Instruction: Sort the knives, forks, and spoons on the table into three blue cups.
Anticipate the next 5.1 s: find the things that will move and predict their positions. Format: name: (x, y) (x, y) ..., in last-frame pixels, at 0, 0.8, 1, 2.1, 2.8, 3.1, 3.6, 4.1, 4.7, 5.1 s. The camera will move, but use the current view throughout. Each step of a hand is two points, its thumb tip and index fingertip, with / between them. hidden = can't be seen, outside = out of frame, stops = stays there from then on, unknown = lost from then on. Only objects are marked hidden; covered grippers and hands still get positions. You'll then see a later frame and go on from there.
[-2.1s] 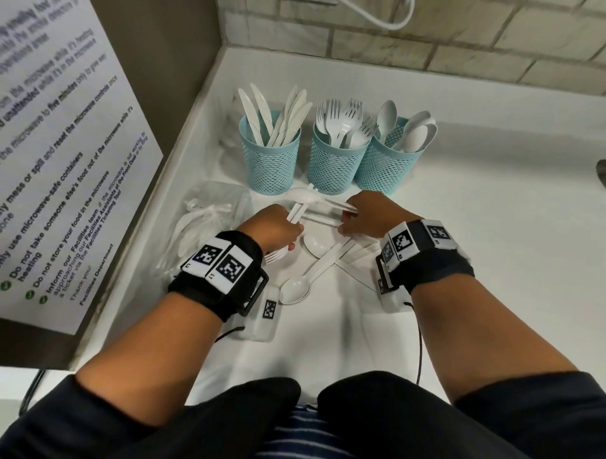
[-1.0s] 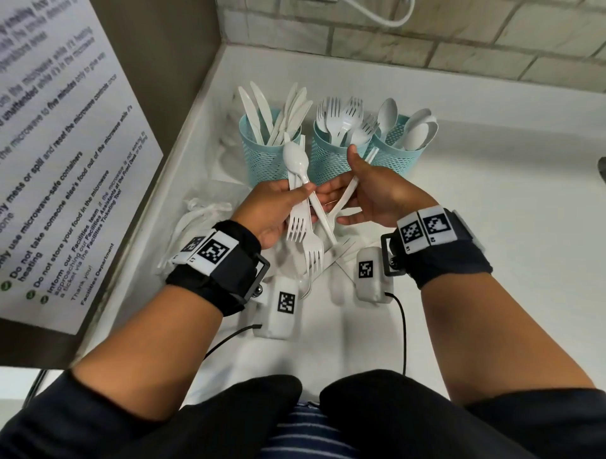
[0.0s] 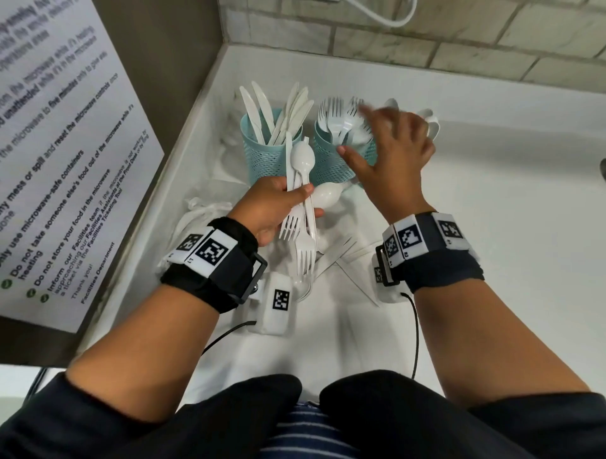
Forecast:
white plastic spoon: (339, 188) (345, 155) (348, 150) (361, 133) (427, 103) hidden hidden hidden hidden hidden
white plastic spoon: (307, 183) (313, 176) (322, 169) (384, 103) (449, 87) hidden hidden hidden hidden hidden
white plastic fork: (304, 237) (307, 237) (314, 235) (319, 226) (324, 217) (322, 218) (317, 206) (334, 165) (351, 159) (334, 183)
white plastic fork: (291, 194) (288, 185) (291, 190) (295, 188) (298, 176) (295, 174) (289, 169) (276, 160) (291, 163) (282, 155)
white plastic fork: hidden (298, 195) (296, 182) (302, 180) (306, 168) (304, 167) (278, 161) (258, 152) (268, 158) (244, 159)
left hand: (312, 186)/(316, 187) (314, 186)/(318, 184) (308, 178)/(317, 186) (316, 188)/(320, 191) (320, 181)/(326, 182) (317, 181)/(324, 177) (303, 164)/(314, 163) (289, 152)/(297, 152) (304, 161)/(313, 161) (294, 150)/(304, 147)
right hand: (340, 147)/(359, 107) (313, 156)/(330, 163) (324, 148)/(330, 156) (351, 120)/(344, 124) (400, 106)/(405, 100) (397, 101)/(441, 64) (315, 215)/(320, 220) (338, 153)/(351, 161) (358, 119)/(351, 121) (301, 195)/(311, 190)

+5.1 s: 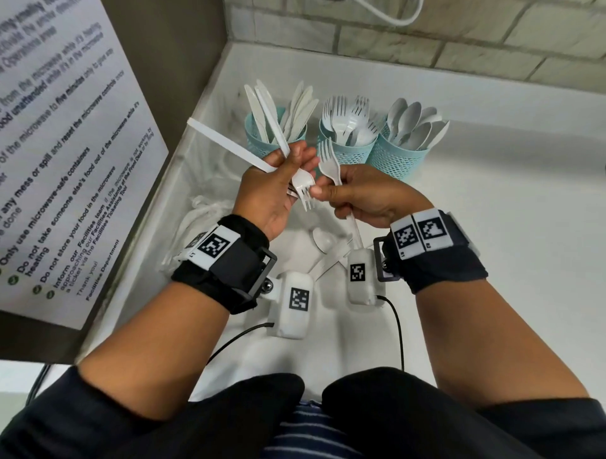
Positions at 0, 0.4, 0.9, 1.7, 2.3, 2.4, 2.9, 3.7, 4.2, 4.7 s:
white plastic fork: (338, 183) (358, 179) (367, 190) (360, 171) (353, 175) (352, 175) (382, 160) (361, 149) (366, 130) (359, 135)
white plastic fork: (287, 153) (289, 160) (317, 158) (335, 153) (344, 156) (341, 156) (402, 121) (355, 151) (358, 132) (349, 130)
white plastic fork: (248, 157) (230, 162) (248, 167) (270, 168) (261, 166) (262, 164) (344, 155) (342, 159) (344, 144) (338, 135)
left hand: (299, 149)/(309, 146) (266, 136)/(278, 139) (294, 151)/(301, 143) (311, 156)/(328, 148) (279, 138)/(308, 129) (283, 138)/(309, 130) (309, 170)/(323, 168) (334, 185)/(351, 200) (335, 182)/(355, 193) (329, 179)/(347, 188)
right hand: (306, 194)/(315, 189) (330, 187)/(339, 182) (357, 136)/(362, 153) (355, 144)/(354, 139) (313, 163)/(312, 167) (312, 175)/(317, 171) (383, 115)/(375, 120) (343, 121)/(344, 131) (361, 114)/(348, 133) (334, 129)/(344, 159)

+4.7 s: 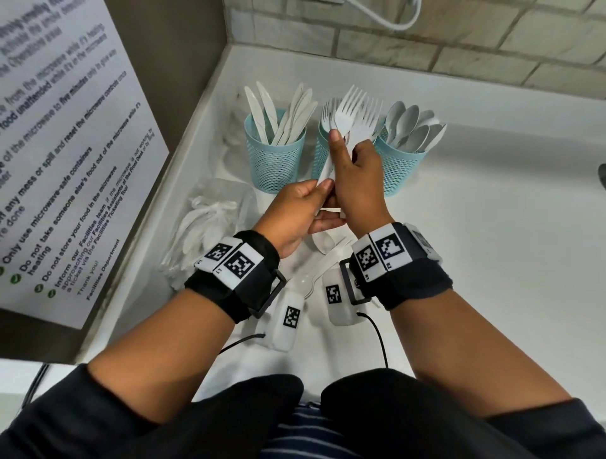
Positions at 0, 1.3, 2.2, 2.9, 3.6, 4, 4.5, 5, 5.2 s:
white plastic fork: (358, 137) (420, 95) hidden hidden hidden hidden hidden hidden hidden
white plastic fork: (348, 133) (413, 83) hidden hidden hidden hidden hidden hidden hidden
white plastic fork: (337, 137) (406, 88) hidden hidden hidden hidden hidden hidden hidden
white plastic spoon: (325, 244) (325, 244) (325, 244) (325, 244) (334, 237) (334, 213) (324, 209) (328, 210) (335, 213)
white plastic spoons: (316, 272) (316, 272) (324, 263) (325, 238) (286, 174) (303, 217) stops
white plastic knife: hidden (349, 256) hidden hidden (329, 232) (340, 238) (321, 232) (314, 229) (315, 228)
left hand: (329, 180)/(346, 189) (312, 203)/(318, 199) (319, 286)/(308, 266) (308, 242)/(315, 230) (276, 148)/(284, 144) (292, 184)/(299, 180) (322, 211)/(324, 198) stops
right hand: (334, 131)/(344, 161) (385, 87)/(380, 102) (339, 278)/(330, 237) (347, 266)/(356, 252) (350, 253)/(356, 242) (330, 237)/(334, 229) (315, 235)/(322, 226) (319, 197)/(328, 198) (320, 200)/(323, 180)

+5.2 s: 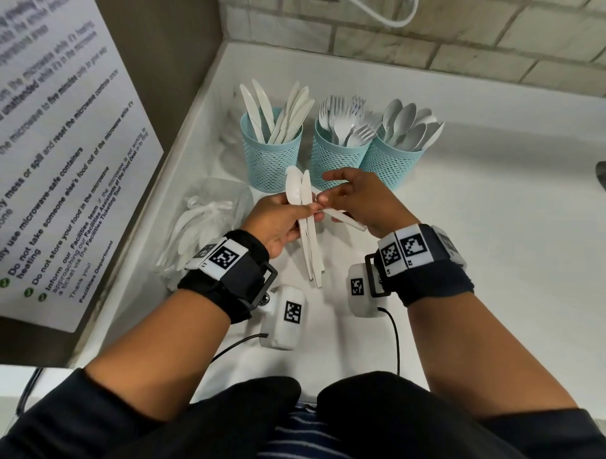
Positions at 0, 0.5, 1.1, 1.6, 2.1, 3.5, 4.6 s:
white plastic spoon: (331, 212) (316, 207) (314, 200) (339, 187) (435, 107) hidden hidden
white plastic spoons: (302, 218) (300, 215) (301, 213) (308, 219) (307, 216) (311, 210) (331, 206)
white plastic knife: (312, 227) (309, 222) (308, 220) (314, 222) (306, 219) (307, 224) (324, 230)
left hand: (318, 208)/(320, 197) (309, 196)/(311, 189) (313, 194)/(315, 189) (316, 190)/(327, 194) (313, 185)/(328, 197) (327, 194)/(337, 189) (349, 210)/(356, 203)
right hand: (317, 199)/(320, 179) (305, 211)/(313, 182) (317, 171)/(320, 160) (360, 139)/(354, 136) (487, 64)/(467, 61) (319, 167)/(318, 166) (338, 164)/(336, 170)

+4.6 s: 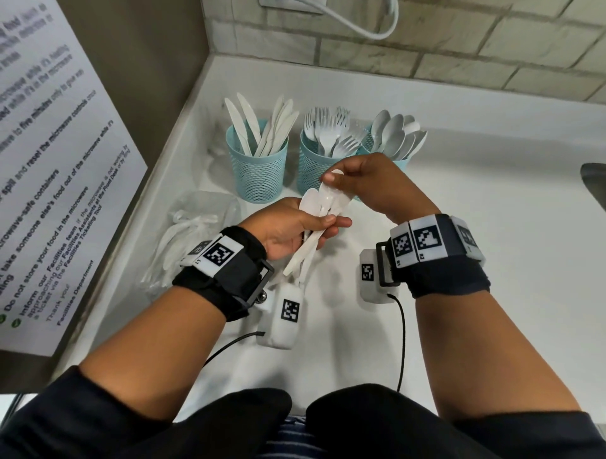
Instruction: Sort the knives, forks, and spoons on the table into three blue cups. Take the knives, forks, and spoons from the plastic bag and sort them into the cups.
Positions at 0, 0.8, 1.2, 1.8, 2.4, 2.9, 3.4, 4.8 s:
white plastic spoons: (316, 218) (331, 195) (452, 87) (393, 137) (392, 144) stops
white plastic knife: (311, 241) (309, 233) (311, 223) (305, 220) (301, 208) (311, 177) (310, 101) (269, 128)
clear plastic bag of cutlery: (187, 238) (187, 238) (187, 238) (187, 238) (187, 238) (187, 238) (187, 238) (214, 261)
left hand: (335, 220)/(341, 213) (337, 216)/(345, 209) (325, 216)/(332, 210) (318, 212)/(326, 207) (312, 198)/(317, 192) (299, 201)/(305, 193) (263, 186)/(272, 181) (210, 208)/(225, 205)
right hand: (323, 175)/(321, 181) (340, 166)/(342, 158) (500, 75)/(495, 58) (407, 146)/(407, 113) (352, 127)/(349, 132) (328, 136)/(333, 118) (347, 53)/(346, 35) (284, 119)/(287, 99)

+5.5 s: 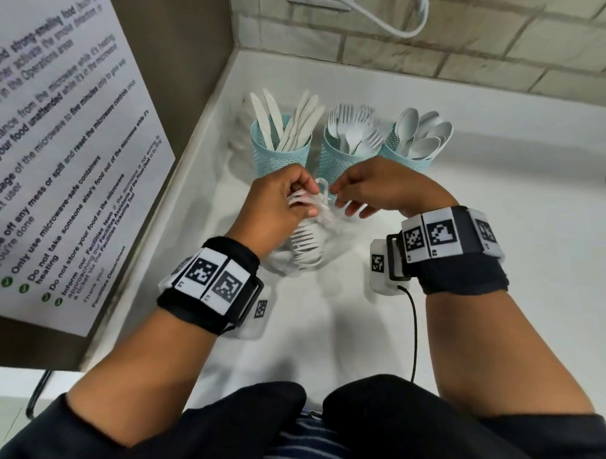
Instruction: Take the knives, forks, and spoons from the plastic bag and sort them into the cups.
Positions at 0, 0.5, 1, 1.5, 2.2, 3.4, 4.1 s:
clear plastic bag of cutlery: (303, 238) (307, 246) (311, 254) (304, 254) (309, 250) (314, 244) (314, 240)
left hand: (316, 214)/(317, 195) (314, 211)/(311, 191) (323, 230)/(315, 224) (323, 208)/(317, 205) (314, 207)/(307, 206) (334, 203)/(321, 194) (316, 150)/(322, 166)
right hand: (339, 192)/(329, 194) (313, 208)/(305, 198) (315, 226)/(305, 216) (314, 201)/(306, 196) (346, 165)/(340, 153) (334, 207)/(327, 196) (347, 163)/(340, 163)

